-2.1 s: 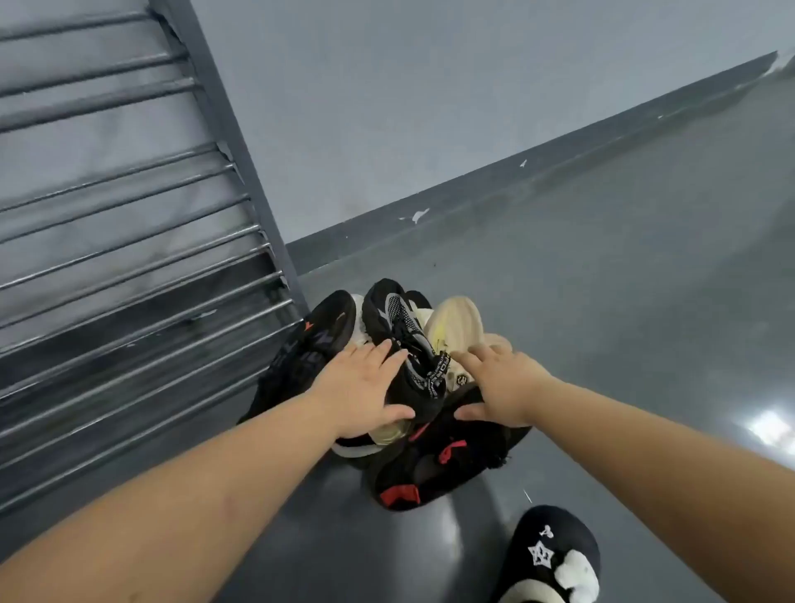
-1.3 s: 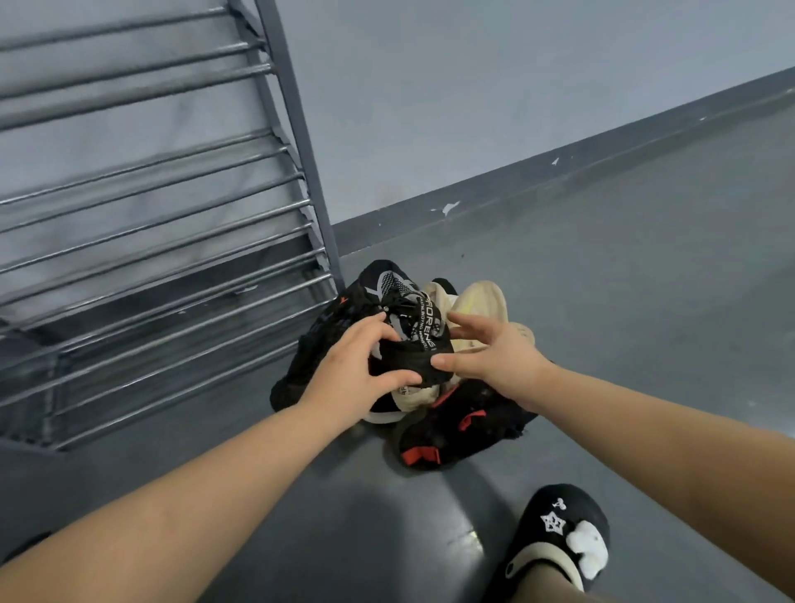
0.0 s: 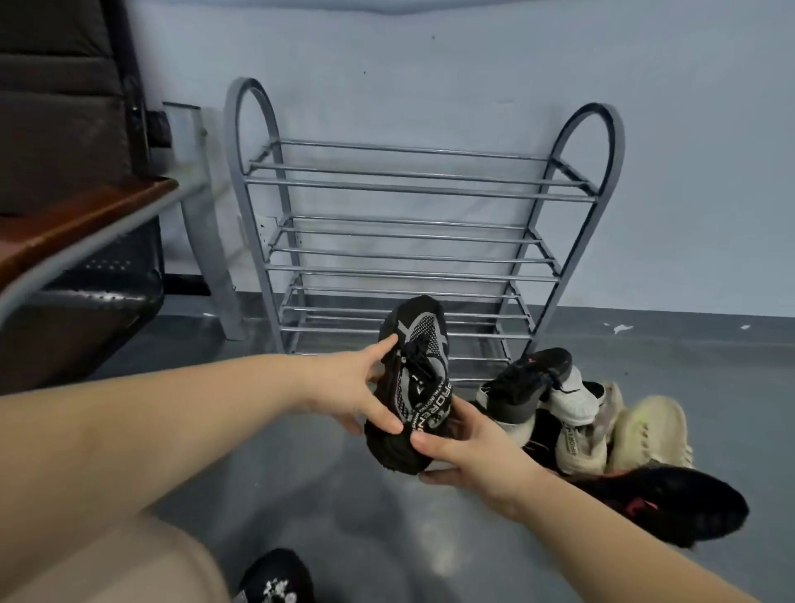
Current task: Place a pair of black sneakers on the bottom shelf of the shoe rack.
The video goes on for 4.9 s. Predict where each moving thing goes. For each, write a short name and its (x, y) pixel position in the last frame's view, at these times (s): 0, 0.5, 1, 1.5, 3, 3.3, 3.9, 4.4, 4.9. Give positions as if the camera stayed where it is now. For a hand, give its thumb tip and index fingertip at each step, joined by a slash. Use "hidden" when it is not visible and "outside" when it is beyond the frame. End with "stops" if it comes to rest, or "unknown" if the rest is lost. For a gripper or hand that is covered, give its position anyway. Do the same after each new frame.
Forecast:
black sneaker with white pattern: (414, 383) (321, 403) (315, 435) (290, 424) stops
black sneaker with orange marks: (527, 383) (527, 383) (527, 383) (527, 383) (526, 383) (526, 384) (504, 388) (424, 362) (370, 388)
left hand: (397, 427)/(395, 333) (304, 437)/(311, 371) (307, 475)/(298, 425) (274, 474)/(269, 428) (513, 387)/(492, 377) (522, 380)/(514, 394) (492, 401)/(493, 403) (406, 366)/(410, 363) (338, 419)/(344, 400)
right hand: (411, 441)/(410, 399) (308, 442)/(326, 407) (315, 474)/(327, 439) (288, 481)/(314, 441) (518, 419)/(537, 367) (514, 415)/(528, 377) (496, 425)/(520, 375) (410, 406)/(442, 359) (354, 440)/(385, 388)

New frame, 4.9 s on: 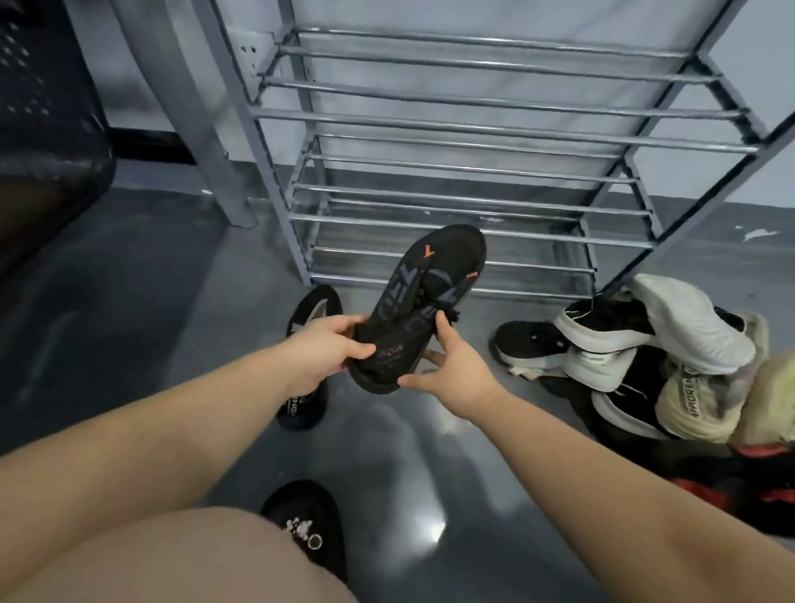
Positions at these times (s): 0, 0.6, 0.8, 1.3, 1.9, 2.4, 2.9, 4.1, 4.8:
black sneaker with orange marks: (416, 307) (368, 356) (363, 349) (378, 335) stops
black sneaker with red heel tab: (733, 487) (733, 487) (733, 487) (733, 487) (733, 487) (733, 487) (775, 480) (583, 415) (475, 369)
left hand: (373, 352)/(380, 324) (345, 397)/(352, 381) (344, 393)/(345, 377) (351, 390)/(339, 346) (580, 319)/(592, 255) (745, 461)/(723, 391) (781, 492)/(748, 442) (588, 386)/(571, 380) (448, 362)/(430, 368)
right hand: (394, 381)/(438, 310) (356, 415)/(396, 342) (349, 414)/(387, 342) (377, 421)/(396, 339) (594, 420)/(632, 349) (769, 531)/outside outside (744, 398)/(731, 391) (513, 366)/(504, 365)

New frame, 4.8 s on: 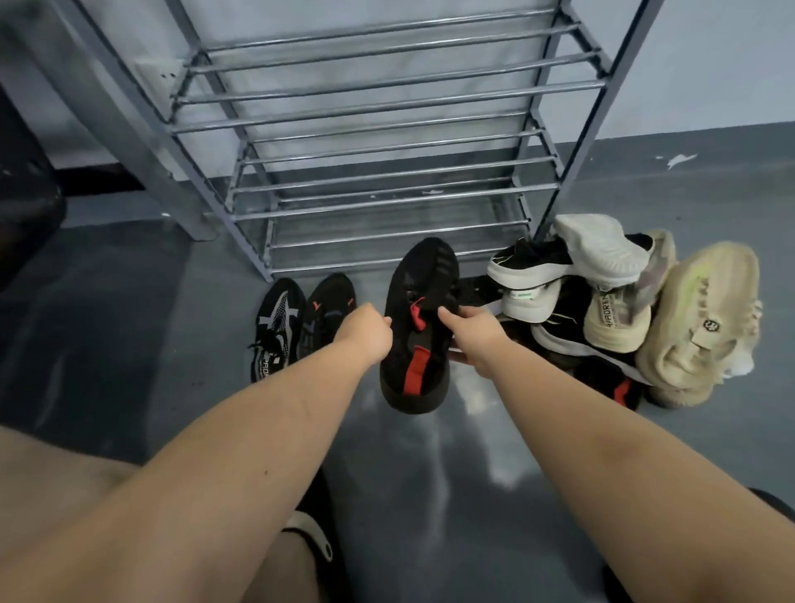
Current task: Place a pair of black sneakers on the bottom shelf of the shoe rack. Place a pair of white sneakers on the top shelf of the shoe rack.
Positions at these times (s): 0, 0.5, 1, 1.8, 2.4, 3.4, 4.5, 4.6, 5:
black sneaker with red heel tab: (419, 323) (382, 333) (384, 332) (377, 338) stops
white sneaker: (601, 250) (601, 250) (601, 250) (601, 250) (601, 250) (626, 245) (542, 268) (545, 261) (596, 290)
left hand: (383, 318)/(372, 327) (357, 335)/(348, 343) (373, 329)/(369, 328) (503, 319)/(494, 280) (611, 259)/(581, 250) (624, 258)/(623, 257) (535, 264)/(542, 317) (535, 268)/(547, 307) (588, 328)/(545, 296)
right hand: (438, 310)/(436, 312) (398, 330)/(398, 332) (398, 331)/(409, 322) (568, 306)/(588, 269) (629, 265)/(656, 234) (638, 264)/(676, 240) (543, 275)/(520, 308) (551, 276)/(518, 303) (577, 311)/(576, 290)

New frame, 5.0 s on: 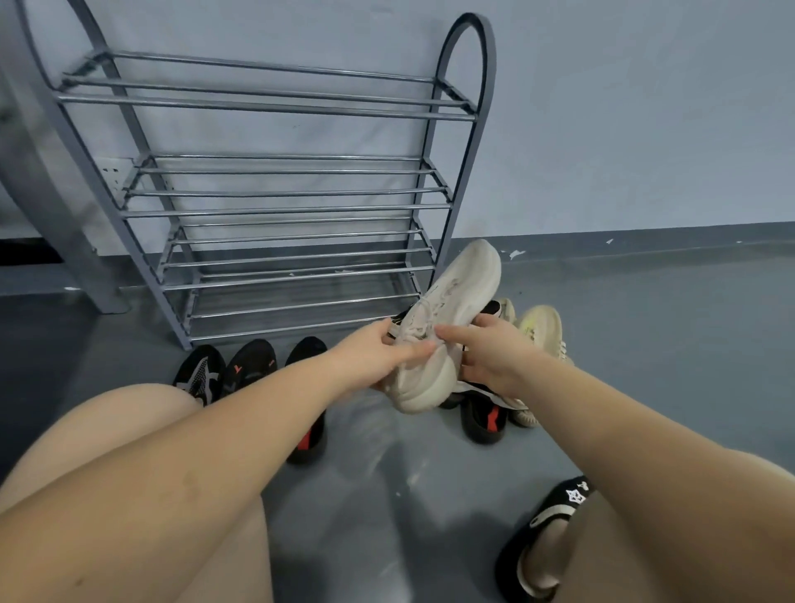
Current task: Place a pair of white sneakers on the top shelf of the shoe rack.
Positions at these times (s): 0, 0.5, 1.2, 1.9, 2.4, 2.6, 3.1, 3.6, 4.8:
white sneaker: (443, 323) (425, 335) (381, 394) (288, 483) (228, 530) (216, 543) (204, 567) (223, 551) (223, 551)
left hand: (436, 341)/(416, 329) (408, 342)/(411, 349) (356, 406)/(364, 415) (263, 496)/(270, 503) (201, 545)/(211, 553) (186, 565)/(199, 566) (169, 586)/(185, 586) (245, 516)/(234, 472) (402, 360)/(395, 327)
right hand: (431, 333)/(434, 324) (438, 352)/(425, 339) (402, 409)/(388, 402) (309, 484)/(300, 481) (252, 524)/(244, 525) (239, 543)/(233, 540) (223, 569)/(220, 561) (260, 540)/(280, 489) (446, 348)/(454, 314)

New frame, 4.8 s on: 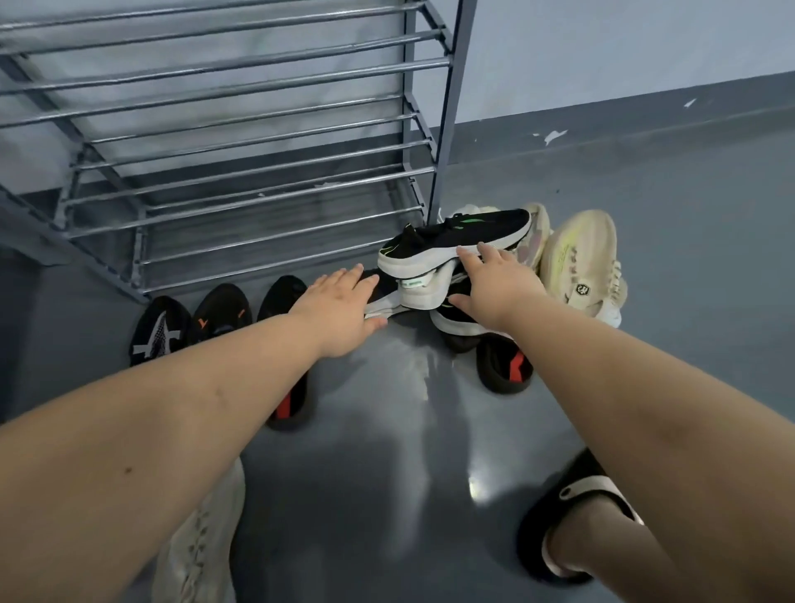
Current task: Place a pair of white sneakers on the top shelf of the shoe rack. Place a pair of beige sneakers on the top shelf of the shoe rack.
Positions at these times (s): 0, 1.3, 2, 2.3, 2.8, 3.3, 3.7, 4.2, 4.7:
black sneaker with white sole and green marks: (455, 240) (434, 257) (362, 358) (393, 387) (352, 437) (332, 498) (300, 531) (289, 549) (289, 549)
left hand: (387, 314)/(377, 266) (382, 264)/(367, 266) (269, 407)/(257, 419) (313, 463)/(295, 471) (307, 491)/(301, 493) (291, 555)/(289, 560) outside (251, 529)/(239, 483) (375, 485)/(374, 417)
right hand: (449, 291)/(461, 239) (406, 260)/(421, 258) (346, 385)/(408, 345) (353, 426)/(399, 398) (333, 517)/(348, 438) (325, 547)/(331, 508) (299, 587)/(299, 536) (324, 531)/(340, 460) (395, 484)/(405, 417)

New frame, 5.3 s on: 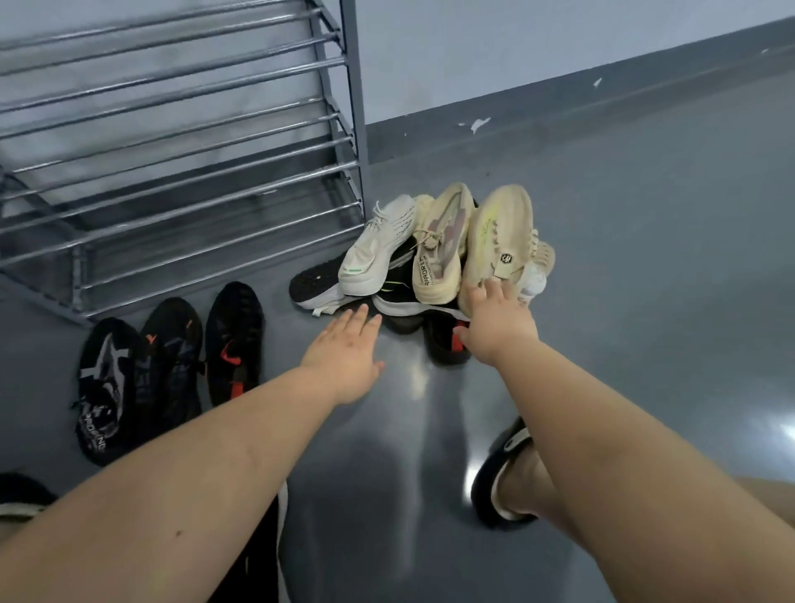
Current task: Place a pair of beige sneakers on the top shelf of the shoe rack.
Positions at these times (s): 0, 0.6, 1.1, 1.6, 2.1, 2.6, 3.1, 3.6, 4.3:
beige sneaker with mauve side stripes: (441, 242) (441, 242) (439, 243) (389, 244) (242, 279) (232, 390) (253, 471) (288, 429) (280, 382)
left hand: (383, 352)/(377, 303) (419, 284)/(402, 265) (435, 278)/(421, 278) (364, 298)/(357, 272) (209, 363)/(205, 325) (190, 465)/(187, 450) (220, 518)/(236, 518) (269, 465)/(279, 467) (254, 424)/(237, 395)
right hand: (456, 324)/(471, 276) (442, 289)/(469, 235) (431, 289)/(453, 241) (369, 310)/(402, 247) (210, 342)/(239, 282) (223, 431)/(261, 364) (258, 494)/(266, 451) (298, 441)/(305, 416) (303, 414)/(308, 360)

